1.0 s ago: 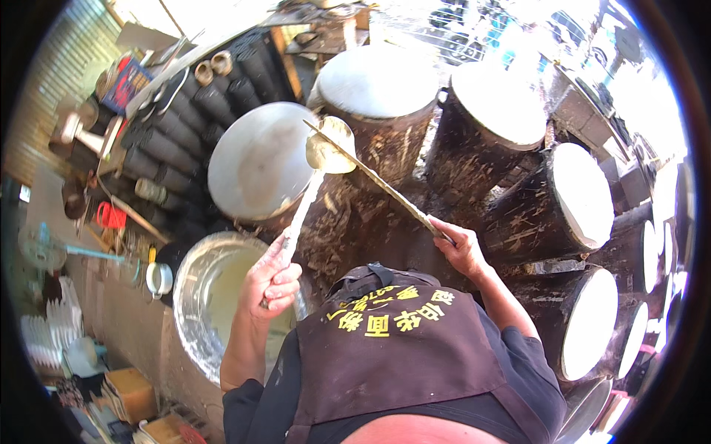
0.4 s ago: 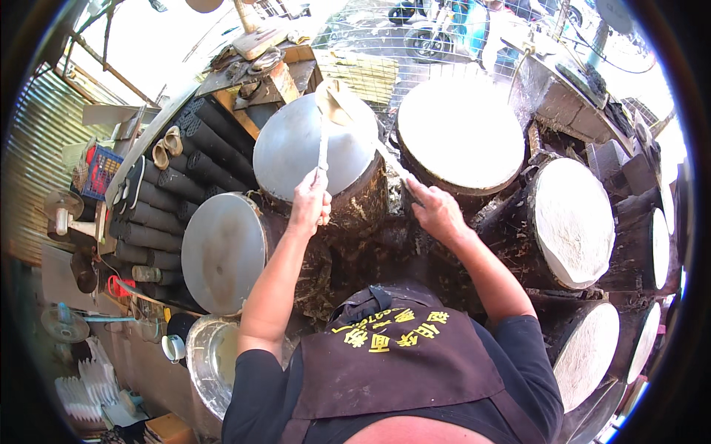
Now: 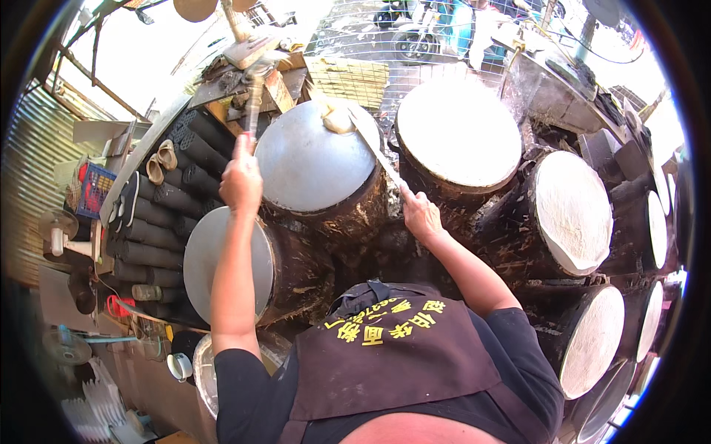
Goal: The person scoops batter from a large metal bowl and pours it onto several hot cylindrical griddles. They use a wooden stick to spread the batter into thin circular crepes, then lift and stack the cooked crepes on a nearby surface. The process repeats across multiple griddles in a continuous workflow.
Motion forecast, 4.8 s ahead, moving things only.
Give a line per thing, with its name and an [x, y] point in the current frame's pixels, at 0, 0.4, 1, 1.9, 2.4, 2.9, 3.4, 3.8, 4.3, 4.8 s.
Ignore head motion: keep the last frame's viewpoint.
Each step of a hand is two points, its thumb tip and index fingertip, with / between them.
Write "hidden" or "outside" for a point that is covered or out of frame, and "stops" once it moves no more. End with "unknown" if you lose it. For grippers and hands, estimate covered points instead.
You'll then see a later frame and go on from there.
long-handled metal ladle: [253, 111] [187, 184] [118, 308] [113, 327] [124, 321] [130, 320] [139, 312] [151, 315] [161, 321] [167, 313]
flat wooden spreading stick: [381, 158] [371, 164] [339, 144] [324, 136] [333, 110] [328, 113] [308, 140] [297, 139] [300, 158] [319, 160]
left hand: [251, 160]/[243, 139] [191, 256]/[188, 234] [157, 365]/[155, 342] [174, 386]/[199, 397] [189, 386]/[180, 359] [194, 386]/[186, 356] [206, 377]/[202, 350] [218, 385]/[213, 356] [228, 387]/[223, 359] [236, 382]/[232, 354]
right hand: [407, 206]/[403, 187] [379, 209]/[381, 186] [359, 174]/[355, 156] [349, 150]/[340, 139] [360, 137]/[349, 128] [355, 137]/[343, 128] [344, 138]/[332, 138] [339, 134]/[333, 133] [348, 136]/[343, 139] [364, 129]/[358, 132]

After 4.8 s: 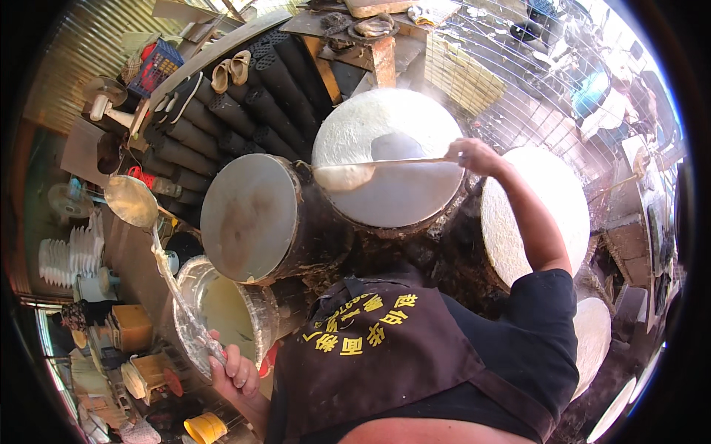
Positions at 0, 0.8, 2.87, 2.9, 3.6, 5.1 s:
long-handled metal ladle: [167, 272] [176, 250] [282, 233] [279, 235] [320, 236] [348, 168]
flat wooden spreading stick: [391, 162] [397, 165] [457, 201] [452, 191] [430, 186] [418, 220]
left hand: [207, 358]/[213, 331] [195, 337]/[209, 313] [238, 317]/[269, 293] [239, 316]/[271, 293] [269, 305]/[301, 286] [341, 213]/[345, 196]
right hand: [453, 157]/[445, 157] [412, 248]/[411, 231] [463, 224]/[462, 215] [461, 212]/[461, 203] [429, 220]/[435, 195] [394, 262]/[411, 241]

